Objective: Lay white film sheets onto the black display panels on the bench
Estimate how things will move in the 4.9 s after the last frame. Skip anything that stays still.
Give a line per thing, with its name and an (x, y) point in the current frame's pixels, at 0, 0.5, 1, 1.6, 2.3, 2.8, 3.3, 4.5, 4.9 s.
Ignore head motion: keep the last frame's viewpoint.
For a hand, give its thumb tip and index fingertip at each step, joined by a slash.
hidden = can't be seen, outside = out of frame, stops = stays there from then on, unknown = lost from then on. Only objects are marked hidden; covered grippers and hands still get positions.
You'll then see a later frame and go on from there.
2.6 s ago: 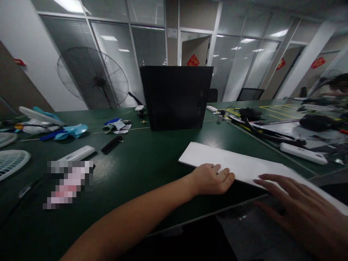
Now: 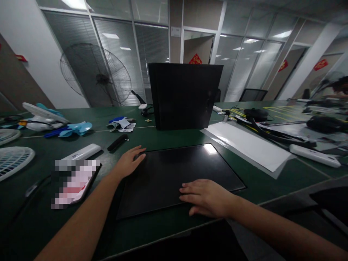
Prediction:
opaque white sheet: (246, 144) (246, 144) (246, 144) (246, 144) (246, 144) (246, 144) (246, 144) (254, 151) (222, 151)
translucent film sheet: (245, 146) (245, 146) (248, 149) (208, 150) (177, 164) (174, 169) stops
left hand: (144, 155)/(145, 150) (147, 160)/(145, 152) (148, 160)/(145, 152) (146, 155)/(138, 145) (143, 156)/(143, 151) stops
right hand: (189, 217)/(180, 200) (223, 137)/(230, 136) (229, 142)/(240, 141) (204, 156)/(202, 155) unknown

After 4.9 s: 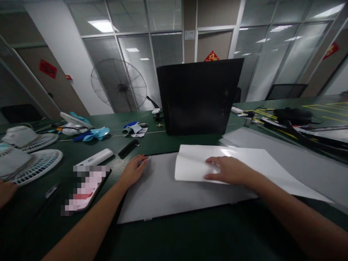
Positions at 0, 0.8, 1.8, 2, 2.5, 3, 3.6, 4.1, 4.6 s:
opaque white sheet: (245, 168) (192, 190) (188, 179) stops
translucent film sheet: (288, 154) (288, 154) (288, 154) (293, 165) (294, 167) (214, 169) (192, 183) (187, 180) (186, 180)
left hand: (147, 160)/(149, 159) (152, 166)/(149, 158) (147, 165)/(145, 159) (148, 165)/(145, 159) (148, 164)/(145, 159) (146, 164)/(144, 158) (144, 161)/(143, 157) (145, 163)/(143, 157) (148, 165)/(146, 159)
right hand: (207, 176)/(209, 162) (190, 243)/(172, 199) (216, 153)/(216, 150) (240, 146)/(250, 140) (248, 149)/(253, 147) (190, 186)/(193, 169) (184, 210)/(180, 185) (187, 218)/(176, 181) (236, 146)/(245, 139)

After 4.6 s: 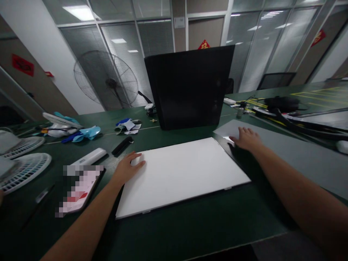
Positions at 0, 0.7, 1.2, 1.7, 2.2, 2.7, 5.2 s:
opaque white sheet: (182, 173) (182, 173) (182, 173) (182, 173) (182, 173) (182, 173) (197, 163)
translucent film sheet: (280, 151) (270, 155) (197, 169) (183, 173) (179, 176) (179, 174) (193, 164)
left hand: (143, 161)/(140, 155) (141, 162)/(140, 156) (141, 162)/(139, 155) (140, 159)/(139, 155) (141, 161)/(138, 154) (140, 159)/(137, 154) (148, 171)/(151, 159)
right hand: (228, 136)/(236, 129) (223, 139)/(227, 139) (178, 191)/(175, 168) (206, 151)/(207, 152) (197, 159)/(196, 153) (196, 159)/(195, 153) unknown

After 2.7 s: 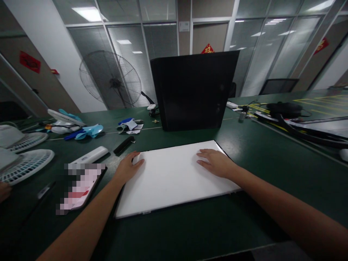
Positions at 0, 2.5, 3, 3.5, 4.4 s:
black display panel: hidden (202, 195) (209, 176) (205, 177) (273, 190)
opaque white sheet: (182, 175) (199, 166) (207, 155) (205, 158) (274, 168)
translucent film sheet: (182, 175) (199, 166) (205, 155) (202, 159) (273, 169)
left hand: (142, 159)/(140, 154) (150, 171)/(153, 160) (151, 174)/(160, 167) (152, 170)/(160, 165) (138, 155)/(142, 153)

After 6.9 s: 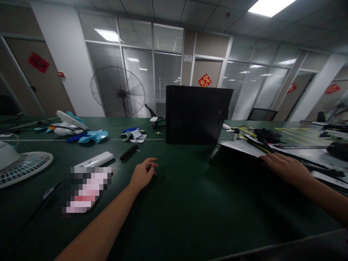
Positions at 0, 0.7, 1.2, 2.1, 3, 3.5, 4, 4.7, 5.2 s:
black display panel: (261, 165) (239, 169) (181, 193) (184, 215) stops
opaque white sheet: (242, 147) (275, 167) stops
translucent film sheet: (242, 147) (243, 154) (243, 154) (267, 178) (272, 170) (194, 165) (184, 187) stops
left hand: (153, 167)/(157, 160) (149, 160)/(150, 158) (152, 165)/(152, 162) (155, 169)/(148, 162) (155, 169)/(149, 163) (147, 160)/(147, 161) (155, 171)/(151, 164) stops
right hand: (270, 163)/(263, 159) (256, 175)/(243, 170) (195, 218)/(189, 203) (232, 159)/(243, 158) (251, 154)/(256, 156) (203, 175)/(197, 162) (197, 183)/(190, 170) (232, 158)/(236, 155) (233, 158)/(237, 158)

